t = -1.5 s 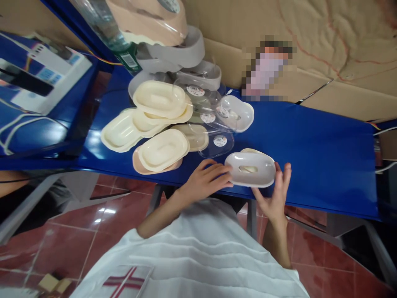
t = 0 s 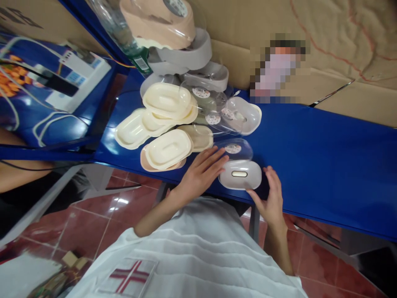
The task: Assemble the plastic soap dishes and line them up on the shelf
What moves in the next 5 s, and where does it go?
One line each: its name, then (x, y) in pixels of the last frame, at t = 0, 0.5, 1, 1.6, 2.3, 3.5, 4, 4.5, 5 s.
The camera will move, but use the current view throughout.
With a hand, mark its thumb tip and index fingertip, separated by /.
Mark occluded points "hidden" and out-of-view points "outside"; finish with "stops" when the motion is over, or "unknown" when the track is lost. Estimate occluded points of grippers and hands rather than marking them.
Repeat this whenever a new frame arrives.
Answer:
gray slotted soap dish: (240, 175) (242, 174) (226, 173) (215, 168) (214, 154) stops
clear lid with sticker: (234, 150) (242, 170) (229, 169) (221, 165) (220, 150) stops
peach slotted soap dish: (155, 163) (155, 163) (155, 163) (168, 163) (165, 163) (166, 165) (169, 157) (199, 168) (211, 174)
cream soap tray: (168, 149) (168, 149) (168, 149) (169, 149) (167, 150) (177, 149) (195, 184) (205, 183) hidden
left hand: (221, 171)/(231, 157) (224, 187)/(239, 184) (218, 185)/(226, 175) (167, 168)/(154, 153) (170, 168)/(161, 156) (178, 179)/(150, 162) (159, 179)/(154, 169) (183, 187)/(187, 179) (200, 187)/(204, 178)
right hand: (249, 189)/(268, 172) (251, 189)/(254, 176) (241, 186)/(240, 174) (225, 179)/(233, 163) (240, 138)/(242, 118) (193, 155)/(181, 154) (207, 195)/(196, 193) (218, 184)/(214, 173) (220, 188)/(214, 175)

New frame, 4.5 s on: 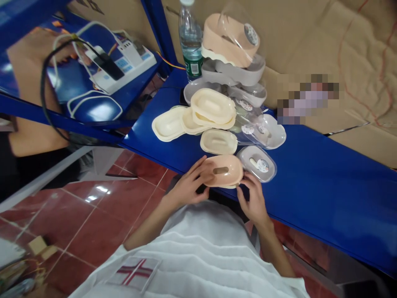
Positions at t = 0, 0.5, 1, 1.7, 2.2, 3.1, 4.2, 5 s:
gray slotted soap dish: (257, 164) (257, 164) (257, 164) (257, 164) (257, 164) (316, 162) (341, 146) (341, 146)
clear lid with sticker: (258, 162) (258, 162) (258, 162) (258, 162) (258, 162) (319, 160) (345, 145) (345, 145)
peach slotted soap dish: (221, 171) (231, 179) (226, 174) (227, 175) (227, 176) (239, 178) (346, 177) (365, 169)
clear lid with sticker: (244, 107) (244, 107) (244, 107) (240, 160) (227, 174) (239, 175) (351, 175) (369, 167)
left hand: (207, 186)/(216, 179) (221, 189)/(228, 180) (215, 185)/(220, 175) (219, 187)/(220, 158) (219, 189)/(222, 161) (226, 189)/(231, 163) (230, 179)/(236, 168) (205, 148)/(210, 136)
right hand: (240, 189)/(238, 178) (239, 193)/(238, 180) (253, 164)/(254, 146) (250, 181)/(251, 168) (235, 193)/(231, 185) (307, 181)/(323, 167) (340, 184)/(358, 178) (296, 160)/(312, 147)

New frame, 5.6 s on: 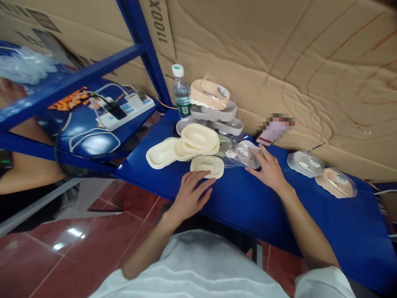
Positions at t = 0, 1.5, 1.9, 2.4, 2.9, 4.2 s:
gray slotted soap dish: (249, 154) (255, 201) (252, 199) (272, 179) (267, 176) (253, 193)
cream soap tray: hidden (259, 152) (263, 182) (259, 184) hidden hidden
clear lid with sticker: (240, 151) (240, 151) (240, 151) (238, 166) (237, 168) (254, 191)
left hand: (209, 186)/(215, 179) (237, 212)/(242, 207) (236, 215)/(242, 212) (243, 195)/(255, 184) (239, 196)/(246, 190) (244, 208)/(250, 194)
right hand: (248, 167)/(252, 149) (267, 178)/(262, 169) (275, 212)/(272, 198) (268, 198)/(272, 183) (264, 196)/(261, 184) (257, 210)/(262, 194)

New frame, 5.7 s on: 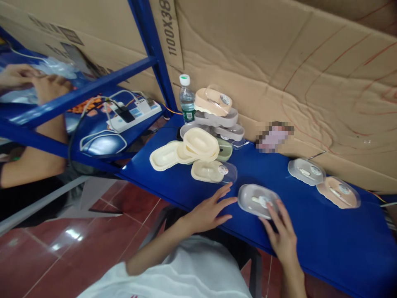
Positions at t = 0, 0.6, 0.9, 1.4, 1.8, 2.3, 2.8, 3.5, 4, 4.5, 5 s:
gray slotted soap dish: (259, 202) (313, 167) stops
clear lid with sticker: (260, 199) (316, 164) stops
cream soap tray: (207, 171) (207, 171) (207, 171) (208, 172) (208, 171) (214, 182) (211, 181) (220, 177) stops
clear lid with sticker: (223, 172) (223, 172) (223, 172) (223, 172) (232, 177) (247, 171) stops
green slotted soap dish: hidden hidden hidden hidden hidden hidden hidden hidden (180, 169) (202, 184) (206, 213)
stack of cream soap trays: (189, 150) (189, 150) (189, 150) (189, 150) (189, 150) (189, 150) (189, 150) (189, 146) (194, 147) (195, 151) (187, 164)
left hand: (228, 216)/(235, 200) (205, 198)/(212, 196) (202, 186)/(205, 176) (210, 184)/(215, 174) (205, 187)/(209, 179) (208, 194)/(213, 191) (170, 171)/(161, 153) (166, 162)/(164, 157) (172, 162)/(170, 158) (178, 168)/(178, 156) (179, 177)/(173, 156)
right hand: (266, 218)/(271, 205) (317, 177)/(327, 170) (323, 189)/(343, 184) (291, 191)/(294, 180) (238, 193)/(234, 178) (244, 184)/(244, 172) (207, 195)/(203, 187) (188, 177)/(181, 163) (193, 177)/(186, 173) (214, 198)/(205, 192) (218, 234)/(209, 223)

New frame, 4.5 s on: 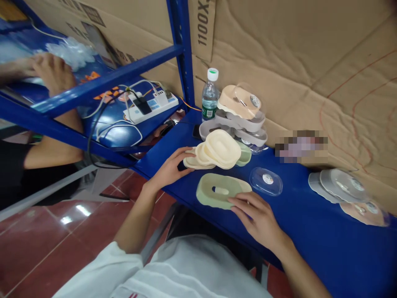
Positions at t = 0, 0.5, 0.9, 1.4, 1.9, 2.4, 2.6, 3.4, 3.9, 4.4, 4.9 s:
cream soap tray: (243, 185) (243, 185) (243, 185) (243, 185) (243, 185) (243, 185) (243, 185) (243, 185) (243, 185) (238, 181) (255, 188)
green slotted soap dish: (222, 191) (222, 222) (224, 219) (250, 218) (252, 211) (253, 212) (254, 211) (253, 209) (248, 209) (223, 209) (225, 201)
stack of cream soap trays: (213, 152) (204, 166) (205, 167) (208, 167) (203, 164) (201, 149) (201, 150) (203, 153) stops
left hand: (195, 168)/(196, 156) (195, 178)/(192, 156) (200, 191)/(209, 181) (215, 183)/(210, 167) (194, 171)/(194, 167) (191, 144)/(190, 140) (193, 147)/(196, 142) (204, 167)/(210, 160) (222, 205)/(230, 191) (211, 225)/(214, 209) (215, 216)/(215, 201)
right hand: (234, 208)/(226, 201) (234, 246)/(227, 235) (234, 244)/(227, 235) (257, 238)/(257, 228) (260, 232)/(260, 221) (261, 231)/(260, 220) (261, 231)/(260, 219) (260, 232)/(261, 219) (253, 231)/(251, 220) (249, 199)/(246, 186) (258, 209)/(256, 203)

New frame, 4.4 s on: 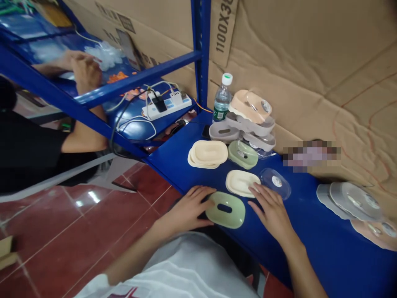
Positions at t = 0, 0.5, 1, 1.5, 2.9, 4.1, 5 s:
cream soap tray: (243, 183) (259, 193) (263, 196) (261, 179) hidden hidden hidden
clear lid with sticker: (275, 184) (275, 184) (275, 184) (275, 184) (277, 179) (245, 197) (354, 252)
green slotted soap dish: (225, 209) (228, 202) (227, 197) (252, 195) (239, 194) (243, 200) (349, 253)
left hand: (212, 224)/(216, 208) (217, 215)/(218, 200) (215, 210)/(215, 199) (241, 210)/(241, 193) (229, 205)/(235, 190) (234, 214)/(240, 186) (227, 201)/(234, 196)
right hand: (252, 202)/(249, 190) (260, 214)/(259, 207) (264, 218)/(263, 210) (269, 217)/(275, 202) (275, 195)/(282, 181) (248, 222)/(249, 208) (341, 267)/(372, 262)

